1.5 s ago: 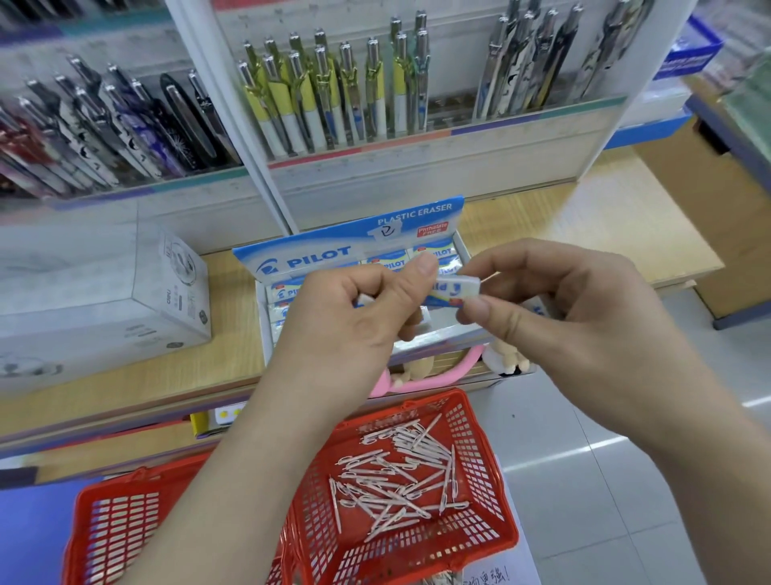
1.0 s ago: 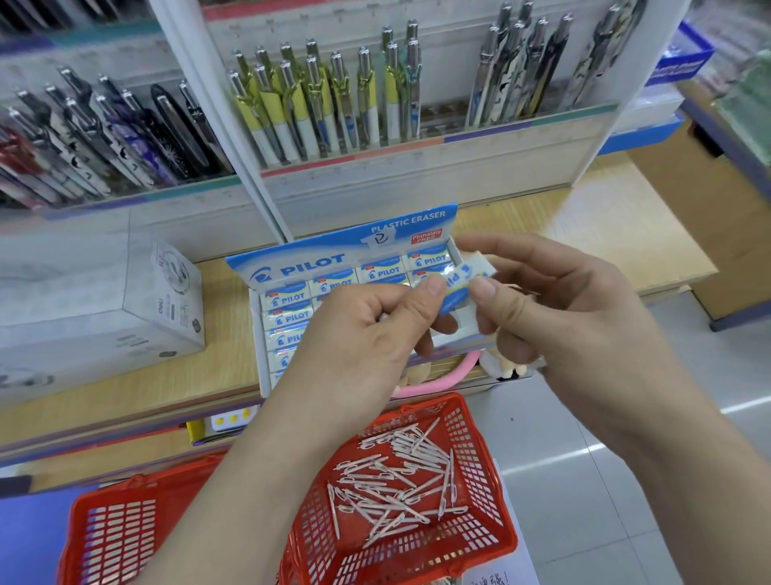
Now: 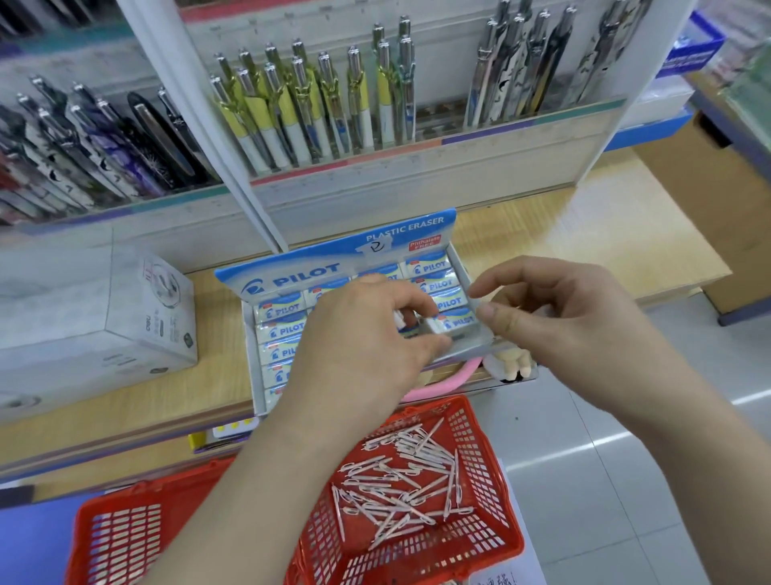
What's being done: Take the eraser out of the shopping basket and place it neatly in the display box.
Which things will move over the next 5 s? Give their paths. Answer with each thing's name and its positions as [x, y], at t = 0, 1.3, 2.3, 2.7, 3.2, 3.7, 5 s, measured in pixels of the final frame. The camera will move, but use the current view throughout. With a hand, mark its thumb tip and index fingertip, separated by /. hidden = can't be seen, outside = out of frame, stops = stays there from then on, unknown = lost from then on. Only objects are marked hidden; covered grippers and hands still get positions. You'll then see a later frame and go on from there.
blue and white Pilot eraser: hidden hidden hidden hidden [345, 346] [388, 349] [399, 363]
blue and white Pilot eraser: hidden [306, 387] [314, 340] [317, 327] [311, 368] [306, 367] [342, 339]
left hand: [456, 335]/[445, 311] [394, 352]/[379, 326] [398, 346]/[361, 326] [340, 329]/[365, 298] [335, 315]/[364, 284] [395, 365]/[391, 326] [362, 354]/[403, 295]
right hand: [472, 307]/[467, 302] [380, 354]/[380, 284] [413, 347]/[393, 356] [389, 330]/[400, 327] [347, 381]/[335, 349] [420, 353]/[401, 332] [467, 353]/[460, 361]

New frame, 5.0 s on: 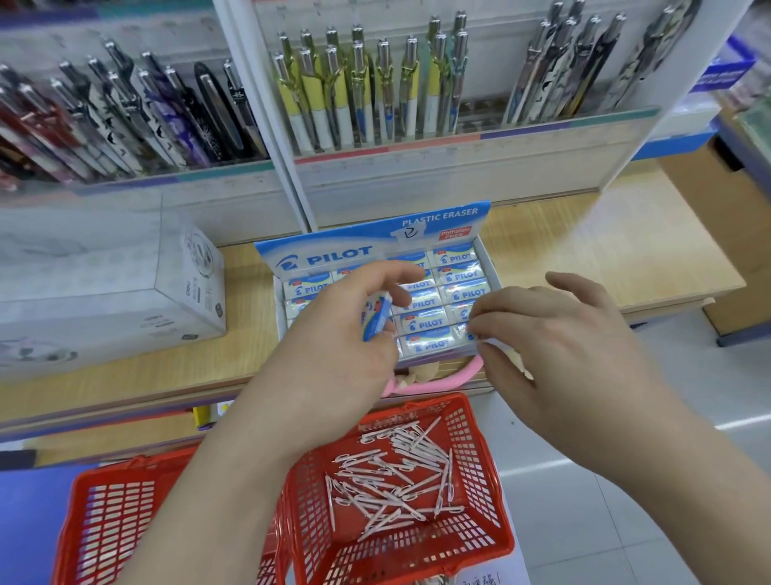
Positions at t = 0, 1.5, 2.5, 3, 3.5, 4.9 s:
blue and white Pilot eraser: [376, 316] [321, 300] [313, 280] stops
blue and white Pilot eraser: hidden hidden hidden [284, 498] [284, 498] [246, 489]
left hand: [391, 334]/[437, 278] [307, 310]/[296, 293] [164, 417]/[171, 394] outside [144, 577]/[145, 567] [222, 465]/[210, 465]
right hand: [493, 339]/[483, 348] [309, 321]/[310, 293] [309, 296]/[292, 277] [74, 555]/[58, 557] [252, 508]/[254, 499] [229, 472]/[237, 483]

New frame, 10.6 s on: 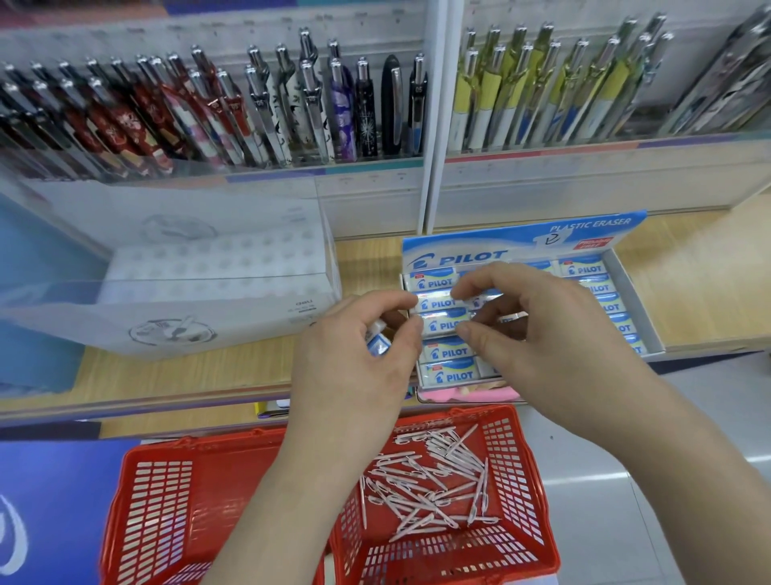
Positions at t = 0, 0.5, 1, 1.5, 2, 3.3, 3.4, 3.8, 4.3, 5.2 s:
blue and white Pilot eraser: [378, 343] [398, 346] [451, 357] [480, 381] [458, 350] hidden hidden [447, 351] stops
blue and white Pilot eraser: hidden [375, 358] [406, 367] [408, 420] [369, 370] [456, 372] [460, 378] [496, 369] [458, 368] [450, 336]
blue Pilot eraser display box: [524, 304] [524, 304] [524, 304] [524, 304] [524, 304] [524, 304] [524, 304] [524, 304] [524, 304] [533, 279]
left hand: [421, 314]/[426, 297] [412, 327]/[423, 301] [456, 330]/[458, 295] [503, 409]/[497, 358] [423, 351]/[423, 327] [456, 380]/[464, 343] [472, 403]/[457, 348] [436, 387]/[437, 364] [438, 385]/[438, 352] [431, 344]/[432, 322]
right hand: [452, 322]/[454, 302] [450, 353]/[458, 320] [429, 393]/[438, 295] [502, 376]/[498, 360] [470, 361]/[467, 348] [457, 401]/[453, 373] [488, 401]/[461, 361] [495, 379]/[500, 356] [474, 369]/[478, 358] [475, 337]/[478, 330]

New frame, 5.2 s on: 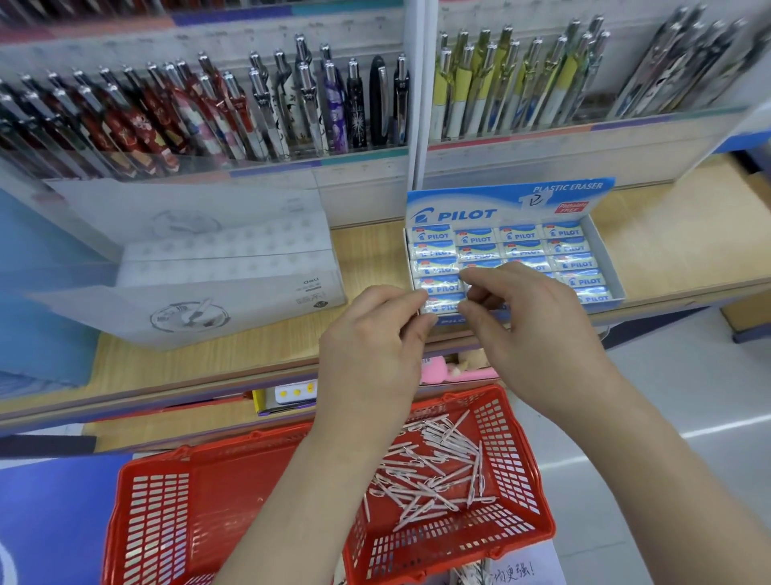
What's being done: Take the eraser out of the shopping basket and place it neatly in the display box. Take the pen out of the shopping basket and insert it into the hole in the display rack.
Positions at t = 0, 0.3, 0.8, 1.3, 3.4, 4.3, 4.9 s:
blue and white Pilot eraser: [442, 305] [458, 295] hidden hidden hidden hidden hidden
translucent white pen rack with holes: [223, 268] [223, 268] [223, 268] [223, 268] [223, 268] [94, 300] hidden
bunch of white pens: hidden hidden hidden hidden outside [439, 556] [173, 396]
small bunch of white pens: hidden hidden hidden hidden [470, 528] [173, 267] outside
left hand: [427, 312]/[425, 293] [446, 305]/[440, 273] [392, 492]/[407, 485] [398, 493]/[407, 465] [533, 566]/[521, 562] [148, 312]/[143, 299] outside/[37, 220]
right hand: [465, 304]/[466, 298] [505, 300]/[494, 276] [492, 480]/[478, 468] [464, 466]/[464, 442] outside [282, 510]/outside unknown

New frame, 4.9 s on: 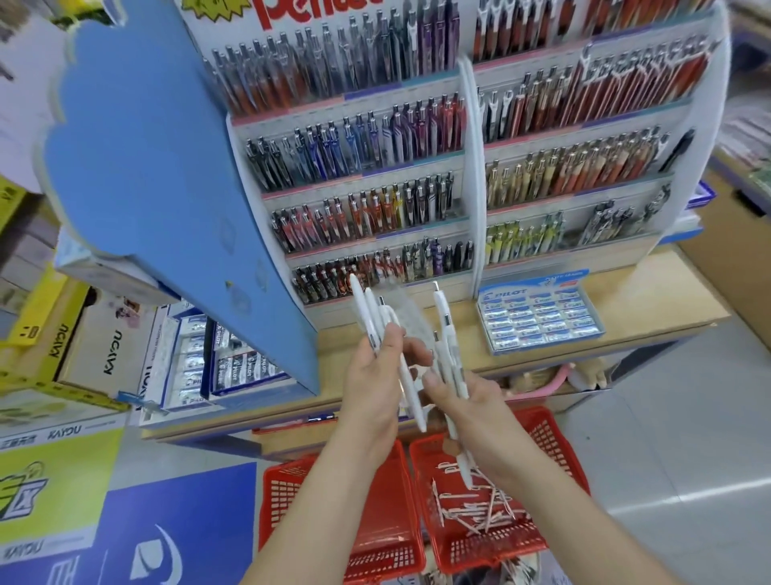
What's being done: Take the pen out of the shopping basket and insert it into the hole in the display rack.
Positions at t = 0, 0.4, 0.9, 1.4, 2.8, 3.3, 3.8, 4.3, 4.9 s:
translucent white pen rack with holes: [407, 323] [407, 323] [407, 323] [407, 323] [427, 342] [426, 343] [416, 348] stops
bunch of white pens: [452, 374] [472, 362] [497, 334] [496, 345] [476, 308] [492, 298] [468, 314] [463, 307] [476, 307]
small bunch of white pens: [388, 344] [423, 331] hidden hidden hidden hidden hidden hidden hidden
white pen: hidden hidden [425, 384] [389, 327] [384, 313] [377, 302] stops
white pen: hidden hidden hidden hidden hidden hidden [428, 307] [392, 298] [399, 333]
left hand: [393, 324]/[410, 339] [428, 331]/[452, 332] [432, 391]/[426, 407] [362, 320]/[365, 314] [382, 290]/[378, 295] [385, 299]/[375, 293] [428, 286]/[426, 292] [408, 309]/[423, 314] [367, 327]/[369, 334]
right hand: [420, 372]/[413, 379] [431, 384]/[438, 384] [453, 344]/[461, 350] [458, 348]/[462, 356] [480, 340]/[486, 337] [479, 322]/[485, 328] [444, 335]/[435, 347] [429, 323]/[431, 337] [439, 335]/[444, 333]

